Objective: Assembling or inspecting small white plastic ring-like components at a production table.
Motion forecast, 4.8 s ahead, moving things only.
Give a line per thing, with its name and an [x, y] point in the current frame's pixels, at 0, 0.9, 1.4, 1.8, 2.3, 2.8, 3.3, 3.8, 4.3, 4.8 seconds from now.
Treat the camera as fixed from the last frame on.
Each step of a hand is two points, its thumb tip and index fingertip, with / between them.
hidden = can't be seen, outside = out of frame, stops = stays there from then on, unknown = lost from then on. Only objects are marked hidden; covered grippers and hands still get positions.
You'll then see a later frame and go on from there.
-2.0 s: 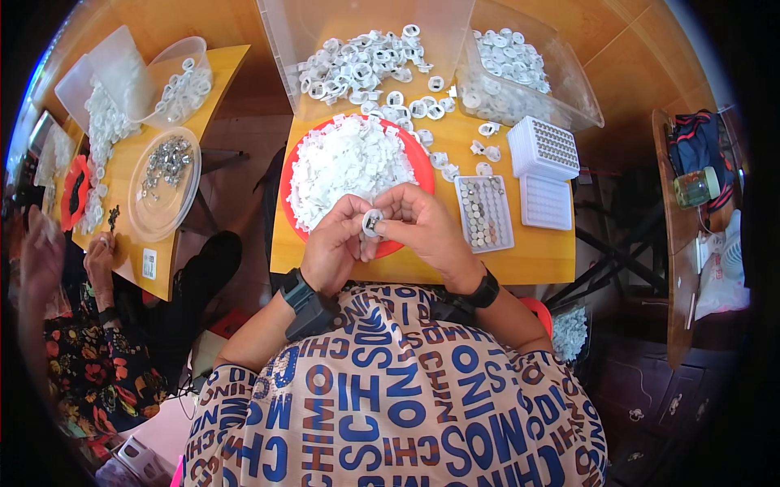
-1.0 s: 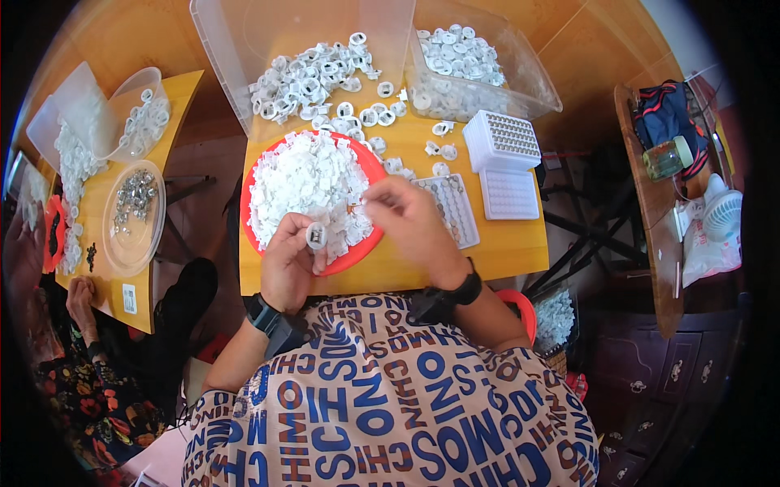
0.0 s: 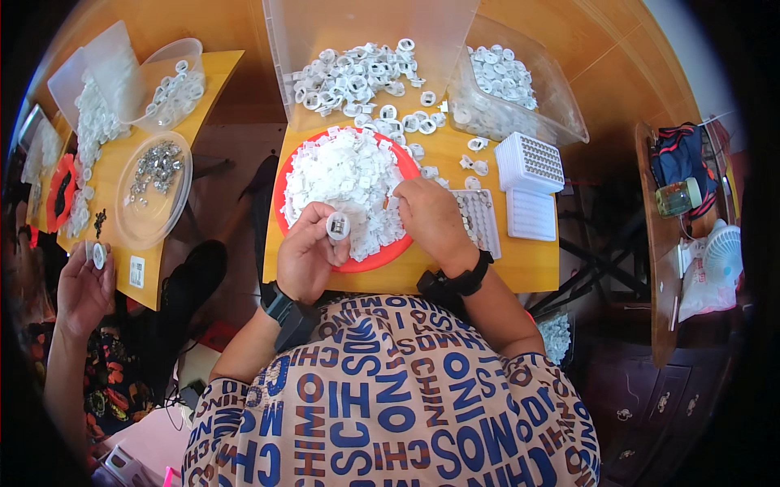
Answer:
white round plastic housing: [338, 225] [354, 225] [354, 227] [351, 232] [356, 229] [362, 229] [363, 230] [367, 230] [344, 231] [347, 233]
small white plastic cover: hidden hidden hidden hidden hidden hidden hidden [381, 208] [374, 209] [365, 211]
left hand: [323, 218]/[332, 218] [338, 215]/[349, 213] [342, 217]/[350, 220] [341, 224]/[349, 228] [345, 222]/[353, 224] [351, 222]/[358, 226] [352, 225]/[360, 227] [350, 220]/[364, 219] [327, 217]/[344, 219] [330, 221]/[346, 224]
right hand: [406, 199]/[401, 199] [399, 202]/[390, 191] [396, 201]/[387, 191] [393, 205]/[388, 199] [395, 207]/[390, 200] [397, 211]/[391, 203] [400, 215]/[396, 209] [383, 210]/[377, 201] [386, 208]/[379, 198] [379, 212]/[371, 198]

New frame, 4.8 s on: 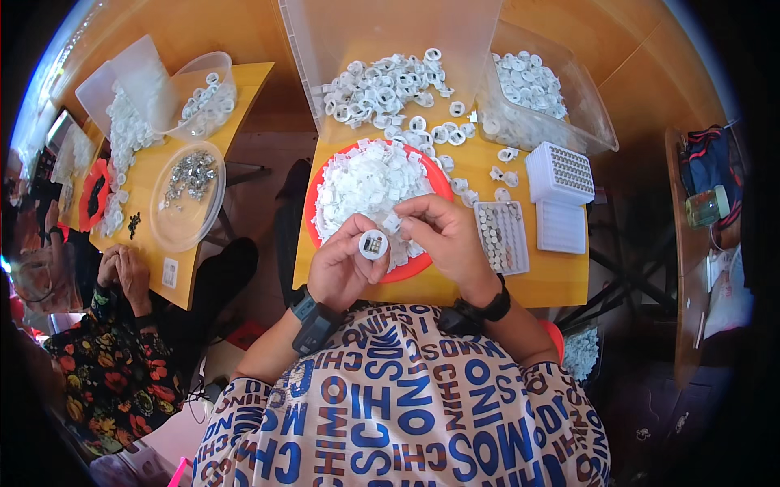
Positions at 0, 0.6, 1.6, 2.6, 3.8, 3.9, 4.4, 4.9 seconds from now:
white round plastic housing: [373, 245] [367, 245] [373, 247] [378, 250] [378, 242] [376, 242] [387, 244] [392, 244]
small white plastic cover: [391, 223] [385, 234] [390, 240] [391, 227] [389, 232] [386, 232] [400, 235] [405, 231]
left hand: [357, 233]/[372, 236] [350, 233]/[365, 236] [356, 234]/[374, 239] [363, 239]/[377, 242] [361, 232]/[375, 232] [360, 232]/[375, 232] [372, 235]/[387, 238] [380, 236]/[389, 237]
right hand: [406, 224]/[398, 211] [396, 241]/[383, 225] [397, 239]/[393, 231] [395, 224]/[385, 213] [398, 235]/[394, 228] [395, 237]/[391, 229] [409, 237]/[407, 228] [415, 229]/[413, 222]

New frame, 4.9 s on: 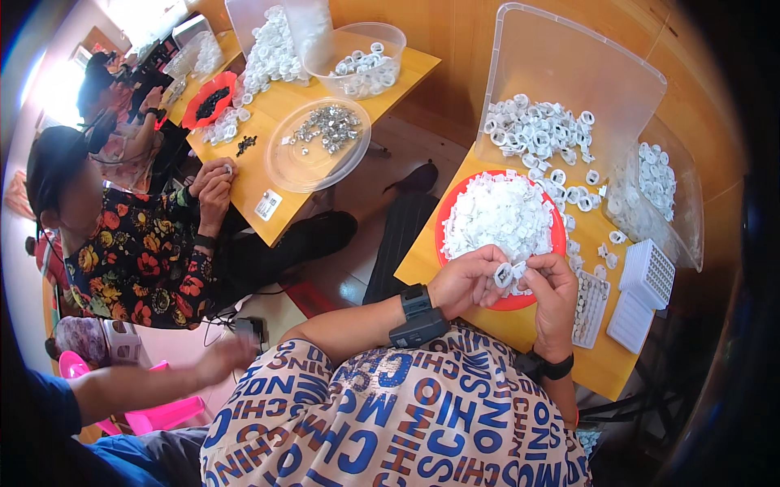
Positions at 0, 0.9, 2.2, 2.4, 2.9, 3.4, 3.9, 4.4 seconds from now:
small white plastic cover: [519, 269] [514, 269] [499, 271] [497, 273] [494, 272] [497, 271] hidden hidden
right hand: [529, 270]/[529, 263] [524, 271]/[525, 263] [510, 275]/[509, 269] [507, 275]/[505, 268] [505, 276]/[504, 272] [500, 275]/[505, 264] [511, 272]/[519, 262] [508, 271]/[517, 263]

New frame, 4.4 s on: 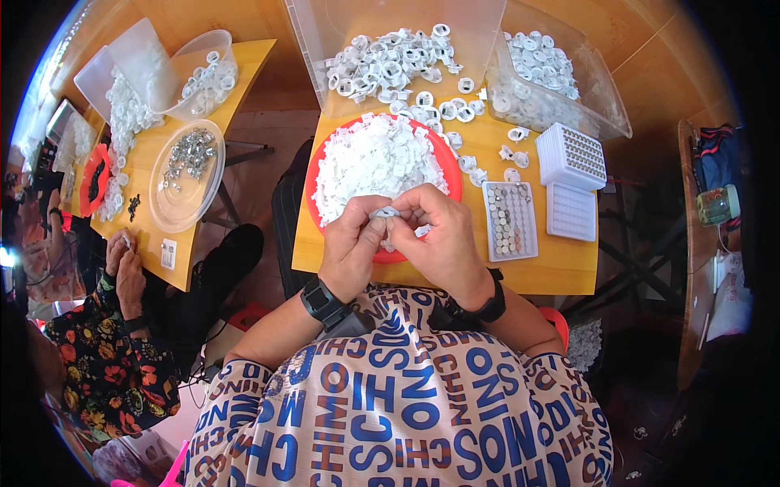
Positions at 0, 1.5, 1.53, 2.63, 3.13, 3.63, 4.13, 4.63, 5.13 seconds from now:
white round plastic housing: [385, 214] [384, 214] [385, 213] [376, 209] [366, 209] [369, 213] [369, 212] [387, 207] [455, 181]
left hand: [379, 220]/[390, 206] [375, 218]/[387, 209] [376, 217]/[387, 208] [365, 214]/[373, 204] [361, 215]/[369, 200] [363, 218]/[371, 203] [363, 218]/[374, 204] [372, 219]/[382, 198] [357, 217]/[369, 202]
right hand: [395, 219]/[400, 207] [390, 220]/[395, 211] [390, 219]/[395, 210] [382, 215]/[384, 207] [378, 214]/[377, 204] [380, 215]/[381, 208] [377, 212]/[382, 202] [398, 200]/[399, 198] [469, 177]/[464, 175]

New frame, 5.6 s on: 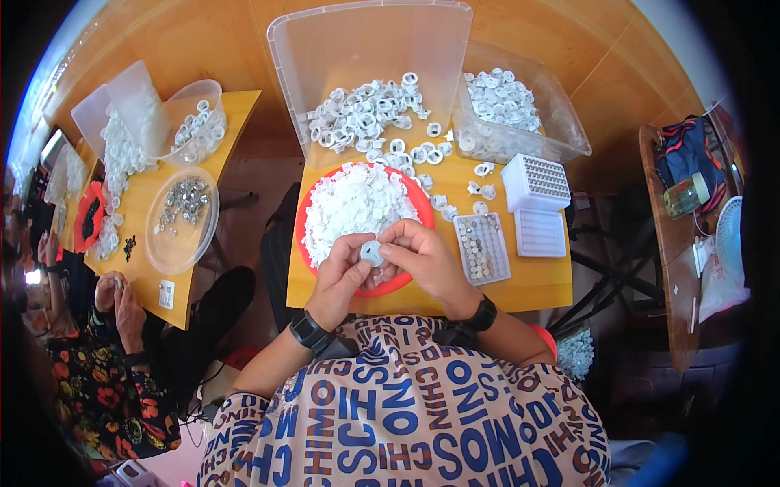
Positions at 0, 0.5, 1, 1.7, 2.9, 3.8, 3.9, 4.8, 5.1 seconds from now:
left hand: [366, 262]/[373, 239] [372, 259]/[375, 241] [370, 260]/[371, 242] [379, 268]/[379, 248] [361, 260]/[359, 249] [370, 260]/[365, 248] [370, 260]/[366, 249] [361, 265]/[359, 254] [360, 264]/[360, 254]

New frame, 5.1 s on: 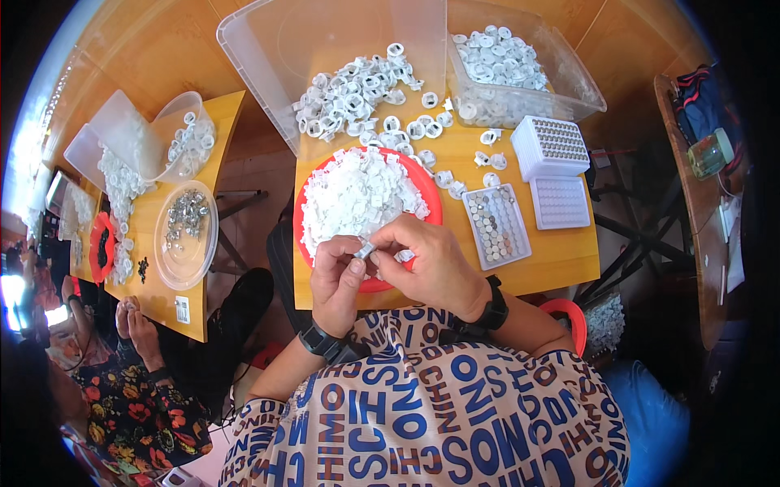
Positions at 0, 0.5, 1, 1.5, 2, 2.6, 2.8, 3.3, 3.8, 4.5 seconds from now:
white round plastic housing: [364, 250] [367, 251] [365, 252] [367, 250] [369, 250] [370, 250] [373, 249] [368, 264] [471, 104] hidden
left hand: [358, 262]/[358, 251] [360, 265]/[359, 253] [360, 265]/[360, 254] [361, 263]/[359, 256] [359, 260]/[361, 252] [356, 248]/[362, 245] [370, 252]/[369, 247] [363, 267]/[367, 260] [362, 260]/[356, 232] [364, 266]/[361, 239]

